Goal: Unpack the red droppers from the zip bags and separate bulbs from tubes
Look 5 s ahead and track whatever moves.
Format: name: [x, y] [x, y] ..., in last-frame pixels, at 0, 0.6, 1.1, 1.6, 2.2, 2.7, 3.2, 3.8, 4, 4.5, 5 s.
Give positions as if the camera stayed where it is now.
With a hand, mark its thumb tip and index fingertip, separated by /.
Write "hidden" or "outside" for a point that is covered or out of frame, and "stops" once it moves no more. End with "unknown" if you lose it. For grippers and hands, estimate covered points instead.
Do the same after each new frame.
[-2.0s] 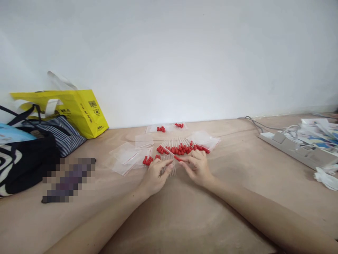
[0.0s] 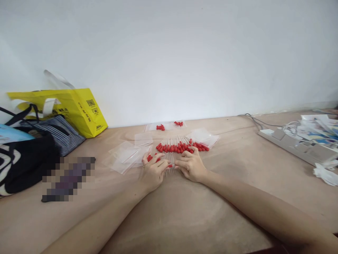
red dropper bulb: [170, 166] [170, 168] [158, 162] [145, 165] [149, 156] hidden hidden hidden hidden hidden hidden
clear dropper tube: [176, 166] [176, 168] [177, 162] [176, 157] [174, 165] [175, 164] [175, 164] hidden hidden hidden hidden
red dropper bulb: hidden hidden hidden hidden hidden [191, 141] [188, 134] [175, 168] [171, 165] [173, 167] [163, 163]
clear dropper tube: hidden hidden hidden hidden hidden [187, 138] [190, 140] [183, 168] [180, 165] [178, 168] [182, 164]
left hand: [167, 166]/[170, 167] [166, 168]/[170, 169] [157, 164]/[160, 165] [148, 165]/[145, 166] [152, 155]/[149, 156] [152, 157]/[150, 156] [152, 157]/[152, 157] [175, 168]/[175, 168] [172, 167]/[173, 165] [170, 166]/[171, 169] [164, 163]/[166, 165]
right hand: [176, 166]/[175, 167] [176, 169]/[177, 170] [180, 163]/[177, 162] [182, 161]/[176, 160] [175, 162]/[171, 162] [195, 141]/[188, 142] [188, 137]/[184, 136] [180, 169]/[179, 169] [181, 166]/[178, 166] [179, 167]/[179, 169] [182, 164]/[180, 165]

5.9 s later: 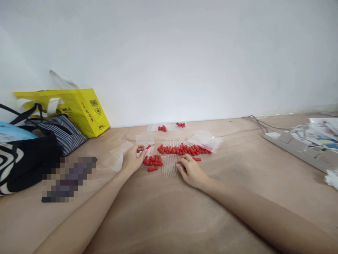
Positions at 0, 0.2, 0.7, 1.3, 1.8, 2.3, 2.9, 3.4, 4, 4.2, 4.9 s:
red dropper bulb: hidden hidden hidden [199, 147] [190, 141] [170, 157] [172, 166] [172, 167] [171, 167] [170, 167] [168, 161]
clear dropper tube: hidden hidden hidden hidden [183, 134] [171, 147] [180, 165] [178, 167] [177, 167] [176, 167] [182, 160]
left hand: [146, 150]/[144, 149] [146, 152]/[144, 151] [144, 151]/[144, 151] [148, 152]/[147, 150] [158, 155]/[159, 155] [169, 159]/[170, 160] [172, 167]/[171, 166] [169, 168]/[174, 167] [165, 168]/[169, 169] [164, 169]/[168, 169] [168, 162]/[170, 160]
right hand: [178, 165]/[177, 167] [179, 164]/[177, 166] [196, 145]/[193, 146] [196, 147]/[199, 149] [190, 141]/[191, 148] [172, 163]/[174, 166] [181, 165]/[177, 165] [181, 167]/[178, 167] [180, 167]/[178, 168] [181, 167]/[178, 167] [187, 161]/[185, 160]

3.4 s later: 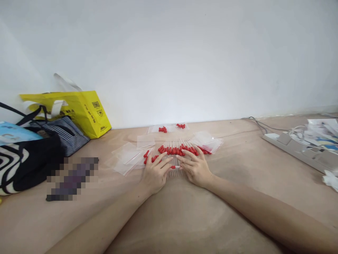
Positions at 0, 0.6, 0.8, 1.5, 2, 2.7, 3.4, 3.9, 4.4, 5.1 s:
red dropper bulb: [173, 167] [172, 167] [171, 167] [168, 162] [170, 162] hidden hidden hidden hidden hidden
clear dropper tube: [178, 167] [177, 167] [177, 167] [183, 161] [179, 164] [179, 168] [179, 168] [179, 168] [179, 168] hidden
red dropper bulb: hidden hidden hidden hidden hidden hidden [198, 150] [197, 149] [196, 149] [173, 159]
left hand: [170, 168]/[175, 167] [166, 169]/[170, 169] [165, 169]/[169, 169] [169, 163]/[171, 161] [168, 164]/[170, 161] [174, 167]/[174, 161] [171, 166]/[172, 167] [171, 166]/[172, 168] [171, 166]/[172, 168] [172, 159]/[174, 159]
right hand: [181, 167]/[179, 167] [181, 168]/[178, 168] [181, 167]/[179, 167] [187, 161]/[186, 161] [181, 157]/[181, 157] [192, 159]/[187, 159] [194, 150]/[196, 150] [196, 148]/[196, 150] [196, 150]/[196, 152] [174, 163]/[173, 166]

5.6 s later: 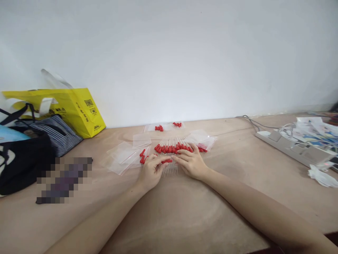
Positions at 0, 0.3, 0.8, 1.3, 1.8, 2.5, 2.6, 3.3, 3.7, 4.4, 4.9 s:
red dropper bulb: [167, 161] [170, 164] [170, 164] [151, 154] [144, 150] hidden hidden hidden hidden hidden hidden
clear dropper tube: [176, 160] [176, 164] [175, 165] [181, 155] [178, 163] [180, 166] [180, 166] hidden hidden hidden hidden
red dropper bulb: hidden hidden hidden hidden hidden [190, 150] [190, 150] [169, 163] [161, 162] [170, 164] [171, 167]
clear dropper tube: hidden hidden hidden hidden hidden hidden hidden [167, 150] [172, 152] [176, 163] [176, 166]
left hand: [166, 163]/[170, 158] [171, 165]/[172, 160] [168, 164]/[168, 165] [150, 155]/[152, 152] [143, 153]/[143, 149] [155, 158]/[155, 158] [161, 162]/[162, 163] [167, 160]/[169, 162] [164, 161]/[164, 161] [169, 164]/[172, 163] [168, 167]/[171, 169]
right hand: [177, 161]/[173, 158] [175, 163]/[174, 161] [174, 164]/[175, 165] [186, 157]/[180, 154] [180, 163]/[177, 164] [186, 150]/[188, 150] [186, 149]/[189, 151] [170, 166]/[169, 166] [179, 160]/[176, 152] [177, 162]/[176, 163] [178, 165]/[176, 165]

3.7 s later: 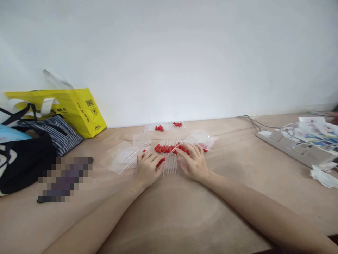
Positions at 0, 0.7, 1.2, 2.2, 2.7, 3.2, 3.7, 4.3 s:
red dropper bulb: [161, 162] [170, 164] [171, 167] [163, 160] [138, 149] hidden hidden hidden
clear dropper tube: [172, 152] [176, 163] [176, 166] [183, 153] [181, 158] [178, 162] [183, 165] hidden
red dropper bulb: hidden hidden hidden hidden hidden hidden [190, 147] [176, 157]
left hand: [164, 161]/[164, 161] [169, 164]/[172, 163] [168, 167]/[171, 169] [162, 161]/[164, 160] [140, 151]/[139, 149] [151, 162]/[150, 161] [153, 162]/[154, 160] [166, 160]/[169, 160]
right hand: [179, 160]/[176, 152] [177, 162]/[176, 163] [178, 165]/[176, 165] [185, 155]/[186, 156] [186, 159]/[183, 157] [183, 156]/[179, 155] [187, 147]/[189, 149] [176, 158]/[179, 161]

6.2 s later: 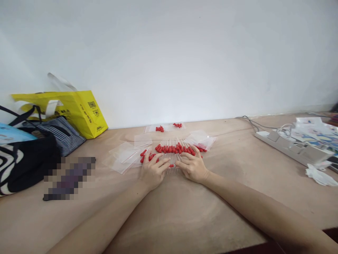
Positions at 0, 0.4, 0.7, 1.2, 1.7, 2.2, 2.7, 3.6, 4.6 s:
red dropper bulb: [171, 166] [171, 166] [170, 166] [162, 157] [140, 149] [148, 154] hidden hidden hidden
clear dropper tube: [176, 166] [177, 166] [176, 166] [183, 155] [183, 161] [182, 163] [181, 164] hidden hidden
red dropper bulb: hidden hidden hidden hidden hidden hidden [185, 149] [159, 163] [173, 165]
clear dropper tube: hidden hidden hidden hidden hidden hidden hidden [171, 156] [179, 164]
left hand: [167, 166]/[172, 167] [167, 167]/[172, 168] [167, 167]/[170, 168] [161, 159]/[163, 156] [141, 152]/[139, 150] [151, 154]/[149, 154] [149, 154]/[148, 154] [164, 159]/[165, 162] [171, 166]/[173, 163]
right hand: [178, 165]/[175, 166] [177, 166]/[176, 166] [177, 166]/[176, 166] [187, 157]/[183, 154] [188, 161]/[182, 159] [186, 160]/[181, 158] [184, 151]/[184, 150] [180, 156]/[180, 156] [179, 165]/[174, 164]

